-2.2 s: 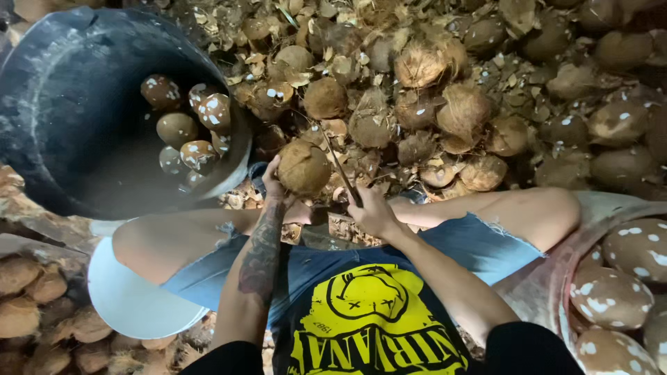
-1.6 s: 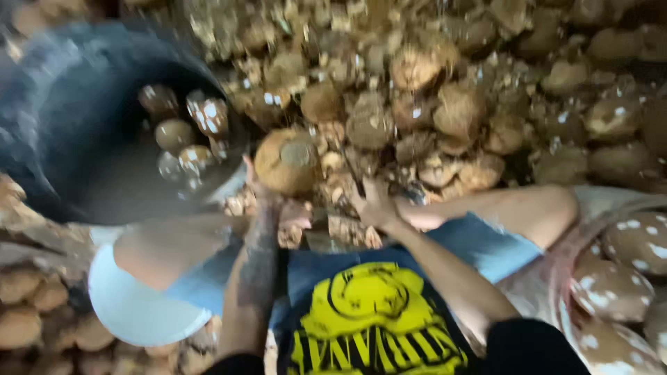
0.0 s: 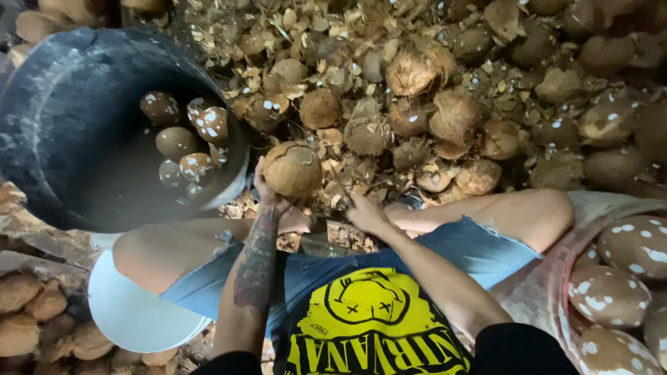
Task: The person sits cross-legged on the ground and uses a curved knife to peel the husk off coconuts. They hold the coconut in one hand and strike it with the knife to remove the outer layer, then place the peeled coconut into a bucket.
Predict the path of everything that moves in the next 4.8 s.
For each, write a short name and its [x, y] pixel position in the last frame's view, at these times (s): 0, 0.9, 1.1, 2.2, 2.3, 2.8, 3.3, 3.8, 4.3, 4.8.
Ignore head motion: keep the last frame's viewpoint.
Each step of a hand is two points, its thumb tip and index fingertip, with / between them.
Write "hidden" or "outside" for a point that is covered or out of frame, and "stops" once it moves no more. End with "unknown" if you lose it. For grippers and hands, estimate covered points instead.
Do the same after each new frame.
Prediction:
curved knife: [340, 185] [348, 152] [392, 213] [352, 156] [414, 213] [349, 147] [339, 186] [340, 188] [394, 188] [373, 140]
left hand: [262, 166]/[283, 157] [248, 163]/[272, 153] [251, 168]/[274, 159] [252, 168]/[272, 158] [248, 172]/[268, 160] [246, 168]/[269, 154] [262, 165]/[283, 157] [256, 166]/[278, 154] [253, 165]/[277, 152] [263, 167]/[283, 159]
right hand: [346, 223]/[345, 220] [352, 211]/[352, 210] [348, 226]/[341, 209] [350, 214]/[364, 224] [348, 228]/[357, 227] [349, 202]/[351, 204] [340, 223]/[342, 233] [339, 221]/[342, 224] [347, 223]/[353, 228] [354, 207]/[356, 208]

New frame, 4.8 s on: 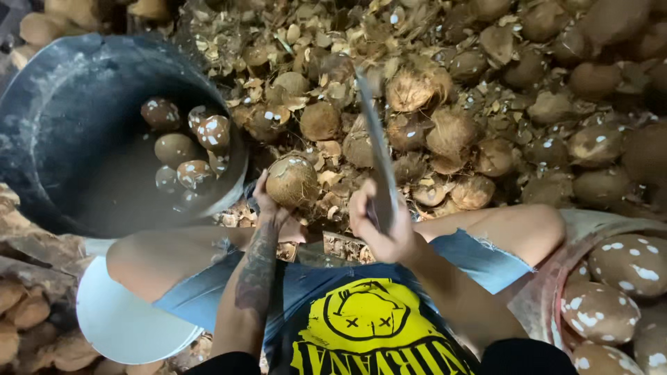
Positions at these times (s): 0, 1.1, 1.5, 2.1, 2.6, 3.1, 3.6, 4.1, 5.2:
brown coconut: [292, 181] [296, 177] [287, 175] [290, 185] [278, 179] [284, 173] [289, 176] [295, 177] [302, 179]
curved knife: [376, 151] [342, 194] [347, 224] [339, 213] [332, 192] [399, 251] [331, 203] [335, 193] [340, 151]
left hand: [264, 172]/[284, 166] [258, 163]/[292, 157] [259, 170]/[283, 165] [266, 172]/[287, 163] [258, 161]/[284, 154] [250, 160]/[279, 150] [258, 161]/[286, 156] [271, 165]/[292, 162] [281, 163]/[304, 166]
right hand: [354, 216]/[357, 217] [348, 232]/[353, 235] [362, 231]/[346, 237] [349, 235]/[354, 242] [330, 240]/[336, 239] [348, 246]/[353, 248] [342, 244]/[348, 247] [350, 234]/[352, 236] [323, 203]/[336, 185]

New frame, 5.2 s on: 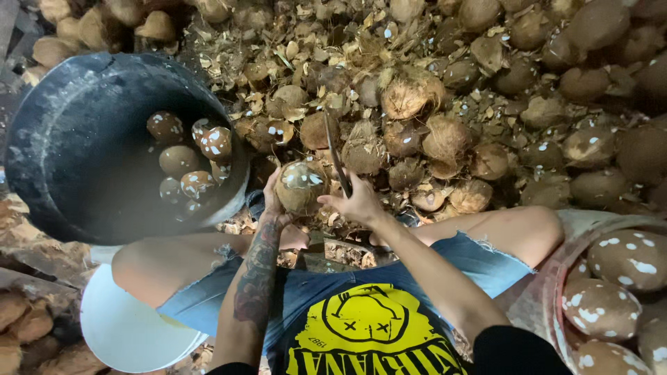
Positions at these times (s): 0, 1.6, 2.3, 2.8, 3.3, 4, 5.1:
brown coconut: [301, 187] [296, 180] [288, 181] [289, 180] [291, 182] stops
curved knife: [337, 158] [355, 154] [342, 201] [335, 204] [326, 197] [339, 200] [336, 200]
left hand: [280, 172]/[303, 174] [258, 171]/[291, 164] [263, 175]/[276, 168] [269, 173]/[272, 167] [264, 173]/[281, 169] [270, 175]/[289, 173] [263, 169]/[279, 169]
right hand: [322, 209]/[334, 192] [344, 173]/[346, 200] [341, 221]/[344, 225] [329, 230]/[332, 229] [342, 228]/[344, 230] [344, 232]/[347, 231] [343, 239]/[349, 240]

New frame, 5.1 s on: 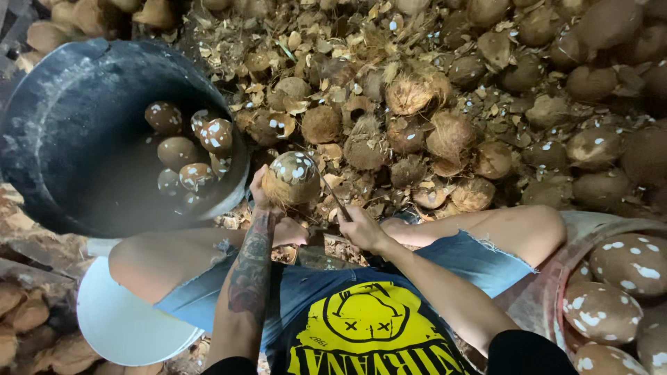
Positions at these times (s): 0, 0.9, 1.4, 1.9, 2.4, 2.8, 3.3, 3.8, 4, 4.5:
curved knife: [335, 196] [354, 204] [330, 200] [342, 213] [346, 181] [366, 212] [329, 189] [344, 178] [380, 183] [335, 197]
left hand: [260, 162]/[276, 162] [265, 166]/[277, 160] [265, 172]/[283, 167] [270, 167]/[289, 169] [258, 170]/[282, 165] [257, 170]/[281, 165] [263, 169]/[283, 171] [248, 173]/[274, 163] [267, 172]/[282, 170] [268, 170]/[286, 162]
right hand: [340, 236]/[346, 236] [350, 221]/[349, 227] [341, 230]/[343, 230] [349, 236]/[350, 235] [341, 223]/[351, 221] [341, 228]/[344, 230] [338, 238]/[351, 250] [348, 212]/[351, 220] [350, 224]/[352, 232] [337, 233]/[336, 239]

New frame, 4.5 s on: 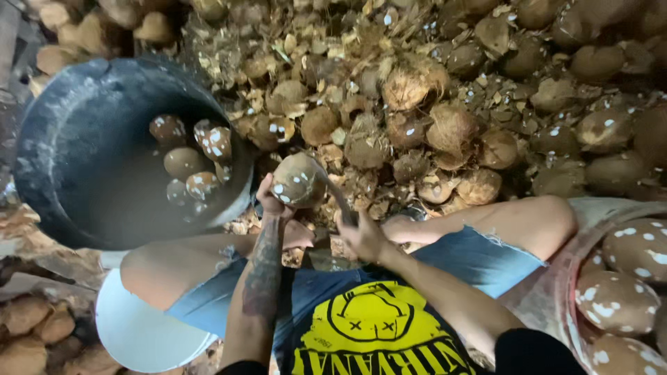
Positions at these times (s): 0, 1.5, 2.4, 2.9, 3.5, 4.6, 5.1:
brown coconut: [299, 180] [294, 178] [295, 175] [290, 175] [294, 174] [283, 172] [286, 183]
curved knife: [336, 194] [393, 212] [328, 184] [322, 185] [362, 226] [348, 170] [355, 195]
left hand: [269, 170]/[286, 162] [273, 169]/[287, 166] [278, 173]/[279, 156] [272, 171]/[278, 159] [271, 169]/[289, 163] [252, 165]/[281, 160] [249, 166]/[276, 159]
right hand: [340, 230]/[339, 236] [347, 221]/[347, 224] [338, 220]/[344, 227] [334, 225]/[334, 211] [340, 245]/[340, 246] [355, 202]/[349, 199] [355, 214]/[358, 225]

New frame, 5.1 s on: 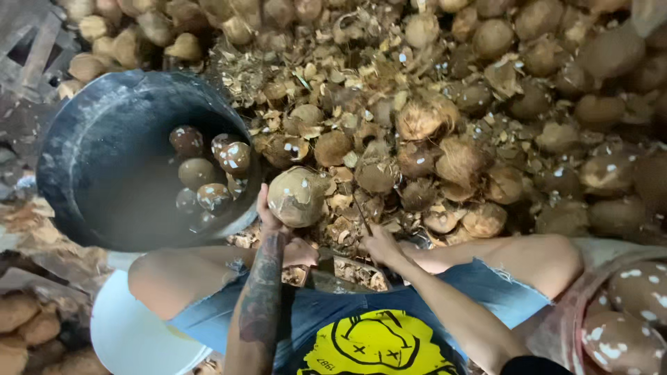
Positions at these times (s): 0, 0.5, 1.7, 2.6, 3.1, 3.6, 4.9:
curved knife: [363, 216] [346, 209] [362, 233] [344, 212] [406, 245] [363, 181] [363, 190]
left hand: [263, 178]/[290, 173] [289, 179]/[300, 179] [279, 185]/[303, 189] [274, 183]/[283, 170] [269, 188]/[288, 184] [270, 186]/[293, 184] [288, 182]/[305, 185]
right hand: [361, 234]/[363, 245] [345, 235]/[350, 243] [349, 242]/[350, 245] [344, 241]/[344, 244] [355, 251]/[355, 255] [362, 209]/[369, 218] [353, 242]/[355, 245]

